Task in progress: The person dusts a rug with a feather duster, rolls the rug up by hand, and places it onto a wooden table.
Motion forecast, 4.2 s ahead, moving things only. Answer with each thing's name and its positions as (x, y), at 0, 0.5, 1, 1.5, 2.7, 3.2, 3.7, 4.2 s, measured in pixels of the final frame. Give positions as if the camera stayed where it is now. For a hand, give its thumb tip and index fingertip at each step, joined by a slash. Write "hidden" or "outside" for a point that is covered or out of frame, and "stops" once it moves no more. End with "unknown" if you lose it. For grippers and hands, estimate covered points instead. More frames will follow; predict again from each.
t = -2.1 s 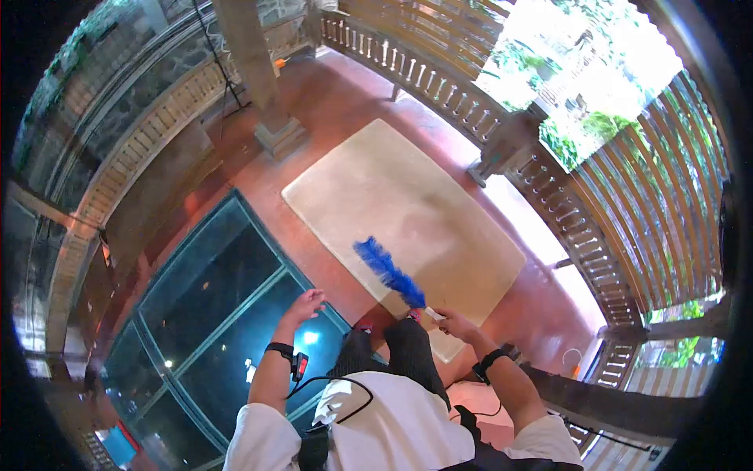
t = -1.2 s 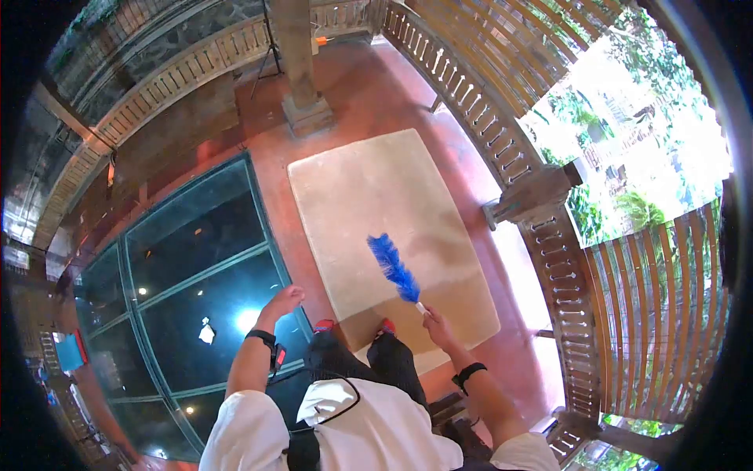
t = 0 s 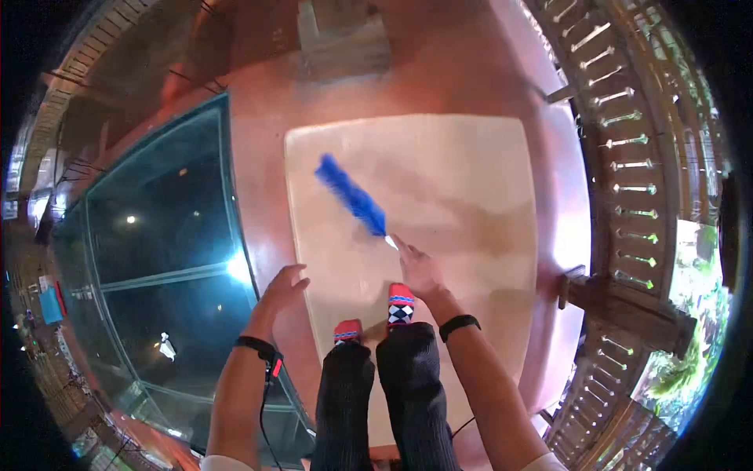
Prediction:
blue feather duster: (358, 203) (430, 189) (481, 140) (417, 177) (488, 164) (346, 172) (352, 176) (357, 168)
left hand: (307, 283)/(302, 267) (324, 268)/(321, 244) (325, 265)/(320, 245) (323, 259)/(318, 243) (338, 220)/(336, 199) (329, 239)/(323, 217) (327, 246)/(324, 222) (325, 263)/(324, 242)
right hand: (403, 262)/(394, 237) (472, 220)/(474, 227) (500, 196)/(500, 198) (451, 220)/(455, 222) (474, 204)/(479, 193) (390, 218)/(380, 201) (373, 234)/(365, 220) (375, 222)/(372, 207)

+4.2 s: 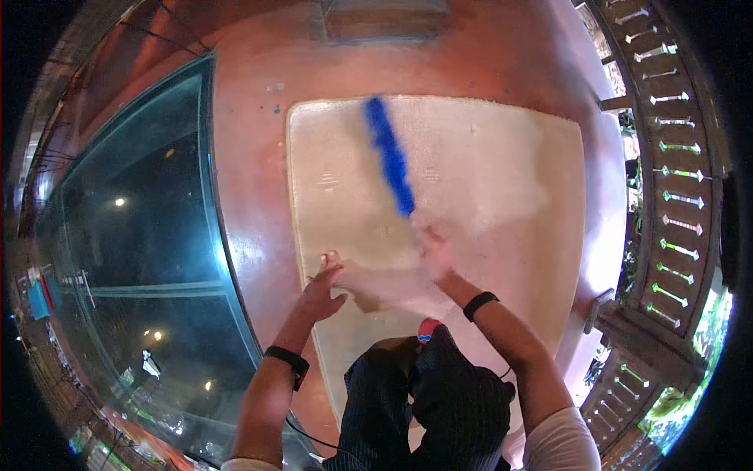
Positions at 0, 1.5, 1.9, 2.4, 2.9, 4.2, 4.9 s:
blue feather duster: (393, 165) (520, 186) (565, 184) (595, 216) (568, 210) hidden hidden
left hand: (343, 298)/(342, 269) (345, 273)/(345, 251) (429, 234)/(436, 198) (421, 238)/(436, 199) (421, 235)/(434, 201) unknown
right hand: (413, 244)/(410, 222) (536, 239)/(536, 229) (550, 245)/(547, 241) (574, 234)/(578, 226) (562, 258)/(568, 244) unknown

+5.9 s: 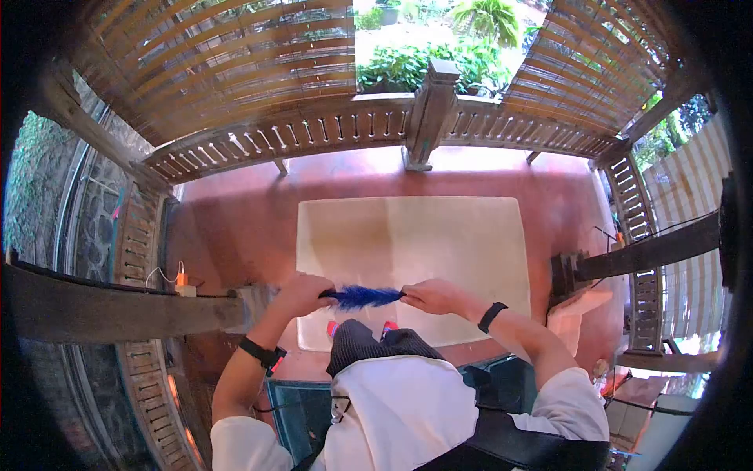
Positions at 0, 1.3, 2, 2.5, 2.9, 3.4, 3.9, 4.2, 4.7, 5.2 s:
blue feather duster: (347, 296) (375, 245) (372, 236) (418, 193) (396, 233) (447, 204) (404, 207) (375, 215) (442, 196) (369, 252)
left hand: (334, 302)/(330, 295) (334, 301)/(328, 285) (352, 261)/(353, 248) (351, 262)/(354, 246) (349, 260)/(353, 247) (354, 250)/(355, 239) (357, 247)/(362, 234) (357, 248)/(361, 235) (359, 262)/(363, 249) (340, 294)/(340, 283)
right hand: (406, 300)/(404, 295) (404, 245)/(395, 240) (401, 244)/(392, 237) (418, 221)/(419, 212) (425, 244)/(418, 235) (446, 226)/(451, 221) (407, 234)/(407, 226) (396, 234)/(392, 226) (439, 218)/(443, 213) (397, 247)/(394, 245)

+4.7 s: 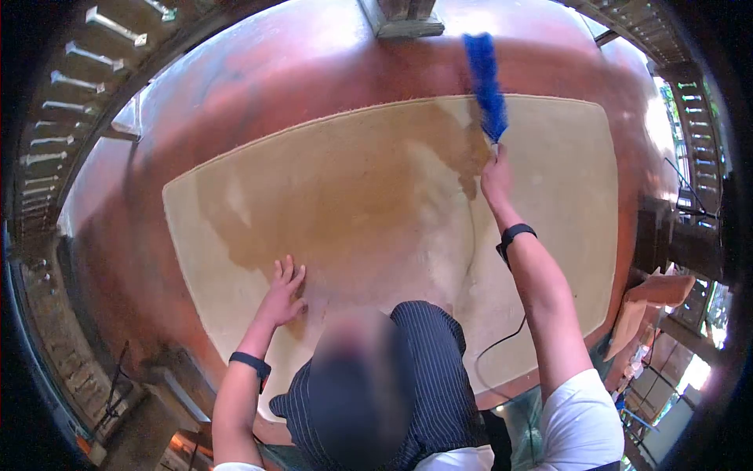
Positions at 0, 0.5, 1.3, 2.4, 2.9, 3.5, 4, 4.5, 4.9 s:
blue feather duster: (489, 97) (323, 268) (357, 169) hidden hidden hidden hidden (346, 275) (333, 224)
left hand: (303, 305)/(304, 268) (288, 369)/(281, 345) (293, 368)/(281, 341) unknown
right hand: (489, 155)/(494, 141) (389, 245)/(380, 235) (421, 192)/(428, 189) unknown

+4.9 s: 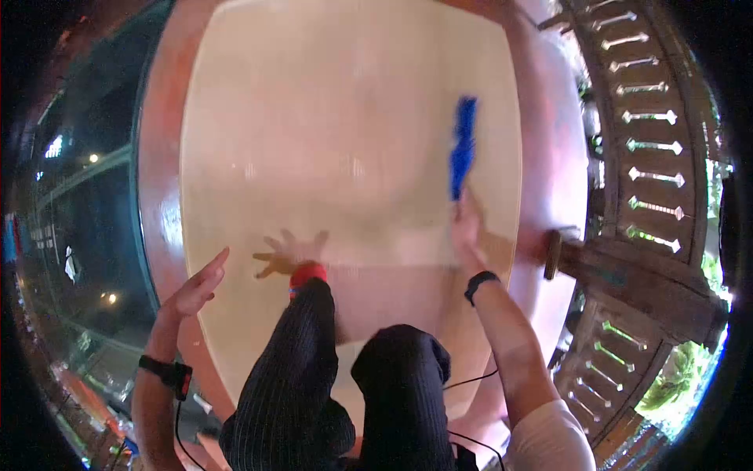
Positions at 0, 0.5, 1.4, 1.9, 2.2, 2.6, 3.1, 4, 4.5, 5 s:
blue feather duster: (462, 153) (317, 134) (309, 84) (251, 145) (204, 149) (222, 175) (229, 235) (211, 144) (377, 88) (181, 196)
left hand: (224, 270)/(223, 252) (205, 296)/(196, 271) (228, 262)/(219, 221) (230, 255)/(222, 221) (224, 285)/(211, 254) (231, 299)/(216, 265) (229, 302)/(220, 271) (228, 300)/(214, 267) (227, 300)/(214, 266) unknown
right hand: (455, 203)/(464, 183) (358, 198)/(348, 166) (326, 142)/(325, 119) (284, 197)/(269, 170) (258, 188)/(237, 165) (257, 226)/(242, 201) (284, 202)/(259, 207) (266, 154)/(256, 139) (362, 145)/(369, 119) (232, 212)/(213, 194)

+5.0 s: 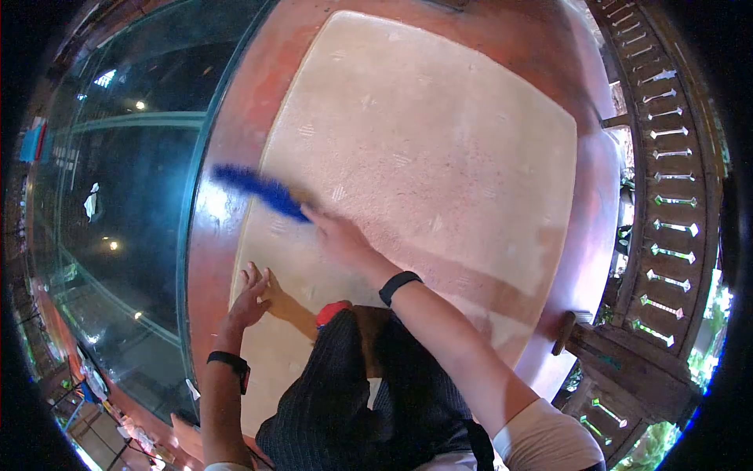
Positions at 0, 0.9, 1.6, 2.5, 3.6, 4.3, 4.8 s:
blue feather duster: (269, 193) (282, 155) (369, 241) (316, 114) hidden hidden hidden
right hand: (320, 229)/(305, 205) (314, 216)/(308, 187) (424, 214)/(405, 218) (360, 156)/(350, 140) unknown

